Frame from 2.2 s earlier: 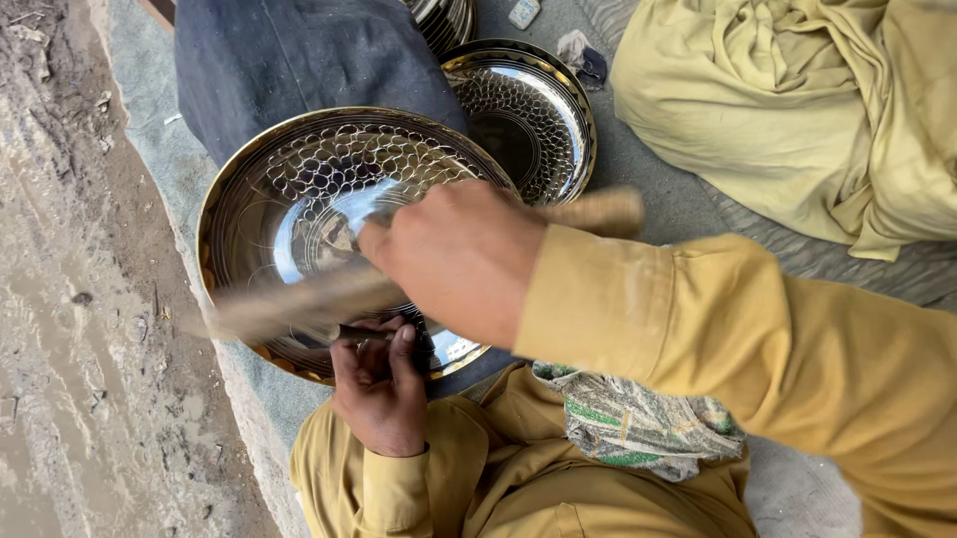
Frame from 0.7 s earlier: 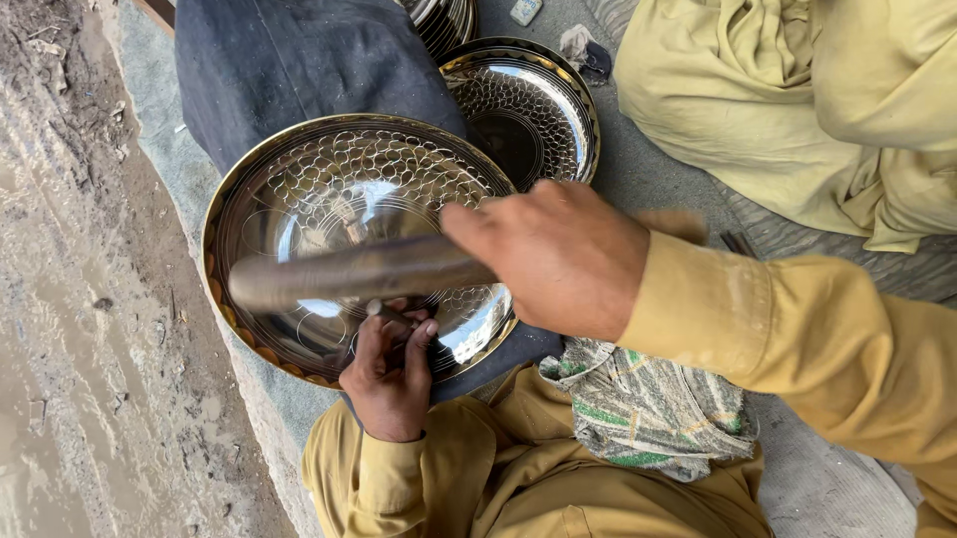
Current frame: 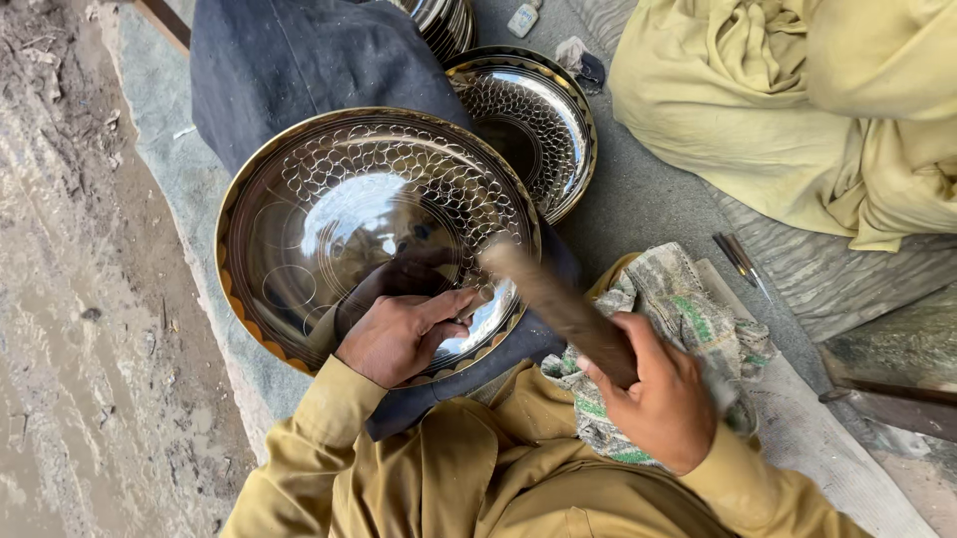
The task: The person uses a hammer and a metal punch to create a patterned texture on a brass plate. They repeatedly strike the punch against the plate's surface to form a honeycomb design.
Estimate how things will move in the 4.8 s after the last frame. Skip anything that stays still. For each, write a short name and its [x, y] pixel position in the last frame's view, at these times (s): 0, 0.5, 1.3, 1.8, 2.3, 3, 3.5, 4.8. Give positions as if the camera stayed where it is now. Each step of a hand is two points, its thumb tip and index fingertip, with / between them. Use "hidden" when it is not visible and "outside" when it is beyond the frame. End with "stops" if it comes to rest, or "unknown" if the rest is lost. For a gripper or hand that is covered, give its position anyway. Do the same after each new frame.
wooden mallet stick: [571, 317] [539, 327] [588, 330] [517, 287] [370, 293] [466, 154] [434, 218] [591, 290]
small metal punch: [473, 300] [488, 328] [488, 327] [426, 306] [356, 341] [376, 307] [391, 309] [477, 294]
left hand: [465, 332]/[474, 292] [453, 340]/[506, 330] [431, 335]/[493, 312] [419, 324]/[422, 286] [400, 331]/[375, 331] [420, 314]/[395, 300] [435, 309]/[409, 315] [480, 325]/[481, 283]
right hand: [587, 360]/[606, 326] [555, 390]/[569, 358] [567, 376]/[590, 347] [588, 311]/[563, 289] [413, 281]/[401, 258] [519, 228]/[526, 170] [506, 216]/[467, 170] [653, 361]/[639, 304]

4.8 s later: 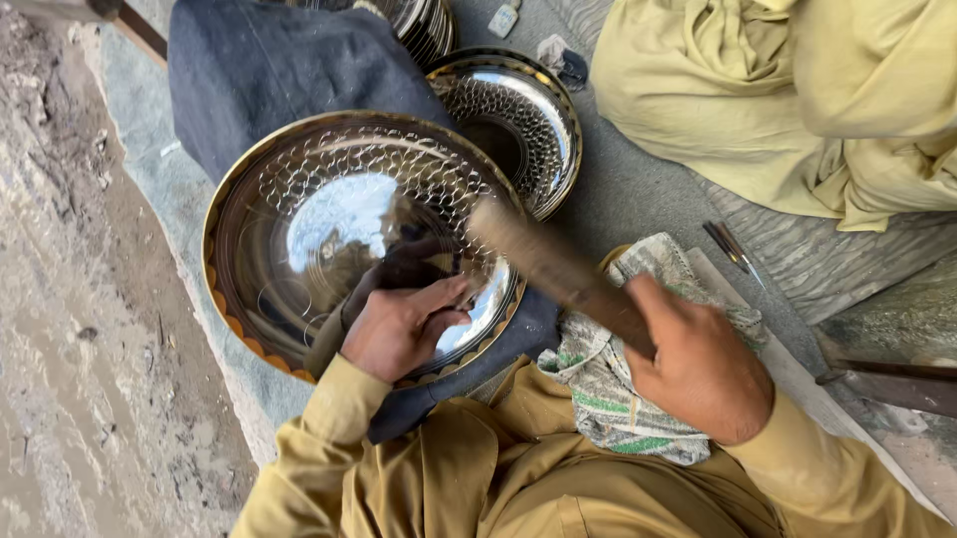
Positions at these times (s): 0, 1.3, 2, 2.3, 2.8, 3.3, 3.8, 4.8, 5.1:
wooden mallet stick: [576, 284] [521, 193] [528, 266] [479, 189] [486, 252] [552, 292] [573, 238] [528, 277] [556, 300]
small metal punch: [464, 293] [344, 282] [443, 284] [415, 276] [421, 284] [481, 281] [447, 273] [445, 276] [475, 297]
large patterned brass plate: [366, 248] [365, 254] [367, 274] [358, 271] [353, 259] [361, 255] [352, 261] [363, 242] [357, 258]
left hand: [468, 323]/[468, 281] [377, 314]/[346, 271] [447, 305]/[447, 267] [429, 296]/[413, 254] [428, 296]/[423, 276] [460, 313]/[481, 273] [439, 296]/[448, 256] [429, 298]/[448, 260] [445, 322]/[476, 286]
right hand: [640, 352]/[624, 296] [528, 280]/[540, 242] [605, 279]/[590, 246] [586, 235]/[571, 195] [605, 267]/[568, 224] [586, 342]/[599, 316] [597, 313]/[598, 267] [595, 322]/[586, 275] [568, 360]/[576, 320]

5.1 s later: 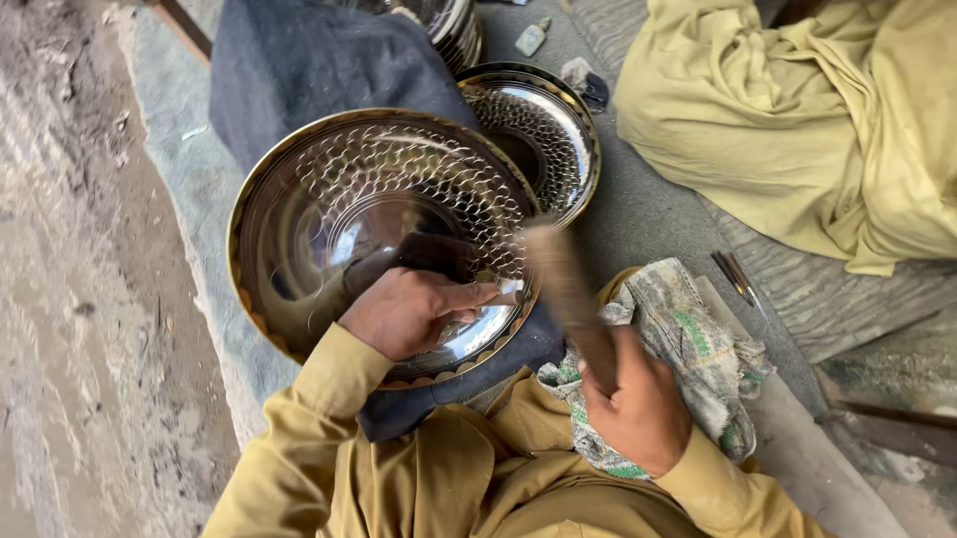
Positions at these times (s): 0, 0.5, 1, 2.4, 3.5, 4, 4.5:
wooden mallet stick: [576, 311] [550, 285] [447, 238] [579, 263] [420, 246] [535, 304] [573, 248]
small metal punch: [496, 299] [463, 280] [387, 290] [442, 279] [374, 306] [442, 303] [446, 293]
left hand: [464, 320]/[499, 287] [457, 303]/[468, 267] [420, 297]/[405, 292] [440, 301]/[444, 266] [416, 303]/[400, 310] [447, 311]/[452, 283] [433, 309]/[446, 272]
right hand: [582, 371]/[593, 333] [609, 330]/[609, 285] [536, 243]/[510, 212] [607, 338]/[621, 298] [454, 237]/[466, 219] [611, 344]/[603, 306] [605, 314]/[618, 273]

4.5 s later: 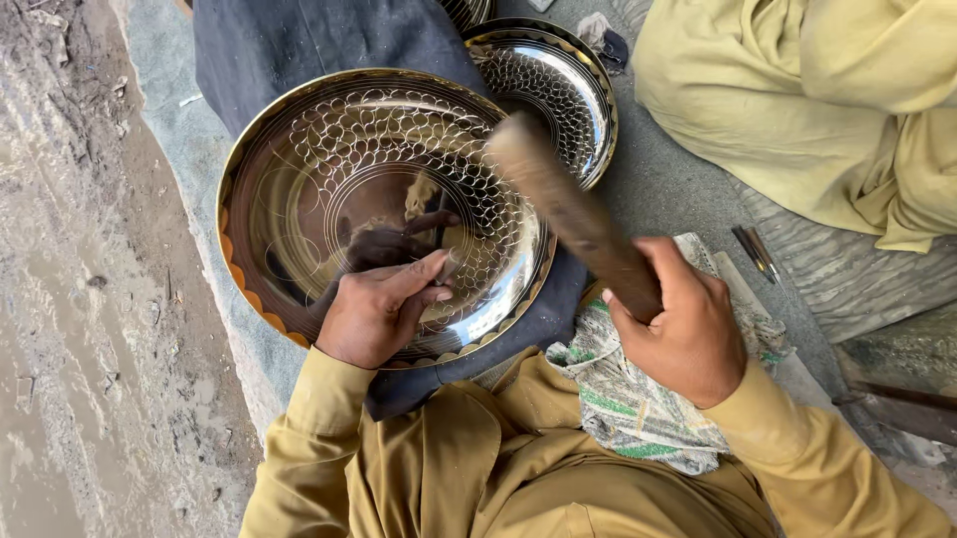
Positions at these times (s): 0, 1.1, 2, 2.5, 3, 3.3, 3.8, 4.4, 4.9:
wooden mallet stick: [580, 221] [534, 193] [525, 254] [550, 294] [540, 244] [498, 219] [440, 250] [466, 237] [535, 288]
small metal punch: [446, 271] hidden [410, 285] [477, 284] [416, 263] [418, 271] [365, 305] [387, 297] [434, 283]
left hand: [433, 287]/[445, 248] [403, 308]/[351, 297] [421, 294]/[406, 266] [446, 305]/[476, 272] [425, 295]/[419, 251] [422, 292]/[417, 254] [401, 301]/[373, 306] [415, 297]/[393, 287] [440, 300]/[436, 276]
right hand: [613, 292]/[627, 248] [423, 282]/[433, 256] [594, 265]/[553, 224] [579, 367]/[585, 328] [596, 311]/[603, 269] [593, 272]/[580, 232] [479, 235]/[456, 196] [520, 217]/[495, 197] [615, 332]/[603, 281]

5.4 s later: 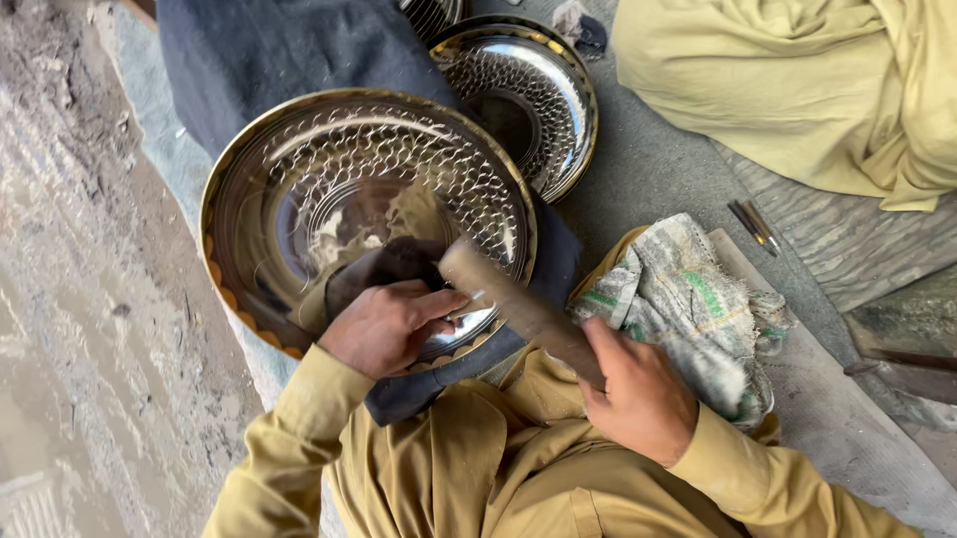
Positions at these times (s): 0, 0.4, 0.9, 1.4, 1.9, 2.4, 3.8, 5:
wooden mallet stick: [526, 314] [557, 244] [432, 221] [518, 269] [539, 321] [581, 313] [499, 237] [562, 299]
small metal punch: [470, 306] [382, 305] [379, 298] [427, 288] [477, 312] [495, 318] [406, 285] [464, 294]
large patterned brass plate: [368, 232] [374, 238] [365, 227] [369, 223] [374, 225] [376, 220] [369, 221] [388, 222]
left hand: [438, 327]/[471, 293] [414, 318]/[377, 288] [418, 312]/[375, 291] [440, 308]/[429, 266] [464, 336]/[496, 302] [455, 334]/[494, 306] [434, 309]/[412, 275] [460, 322]/[468, 283]
right hand: [577, 369]/[584, 336] [572, 324]/[595, 292] [529, 230]/[496, 199] [612, 303]/[589, 253] [570, 368]/[582, 343] [572, 368]/[585, 337] [585, 258]/[538, 219] [610, 361]/[615, 323]

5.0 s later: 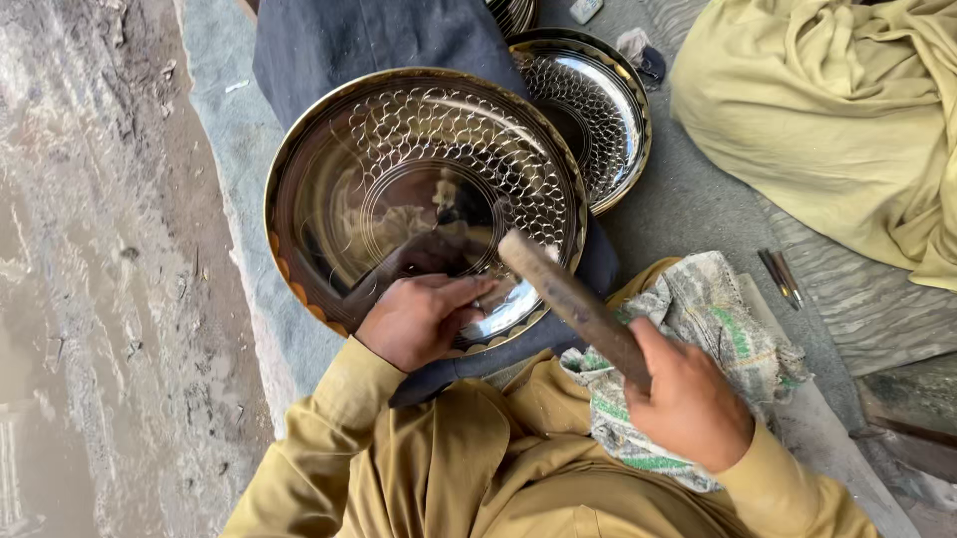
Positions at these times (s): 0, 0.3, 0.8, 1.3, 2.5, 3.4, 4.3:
wooden mallet stick: [580, 311] [609, 290] [606, 311] [505, 220] [528, 184] [621, 303] [535, 233]
small metal punch: [487, 293] [494, 284] [515, 312] [440, 270] [426, 279] [519, 293] [444, 269]
large patterned brass plate: [425, 212] [406, 214] [407, 222] [404, 207] [408, 210] stops
left hand: [480, 319]/[493, 282] [481, 319]/[500, 268] [472, 328]/[508, 294] [452, 302]/[439, 265] [454, 302]/[431, 268] [494, 320]/[531, 279] [461, 300]/[450, 269]
right hand: [619, 378]/[629, 341] [614, 367]/[639, 321] [607, 381]/[615, 331] [604, 277]/[575, 234] [626, 232]/[606, 188] [629, 378]/[644, 335] [630, 292]/[606, 239]

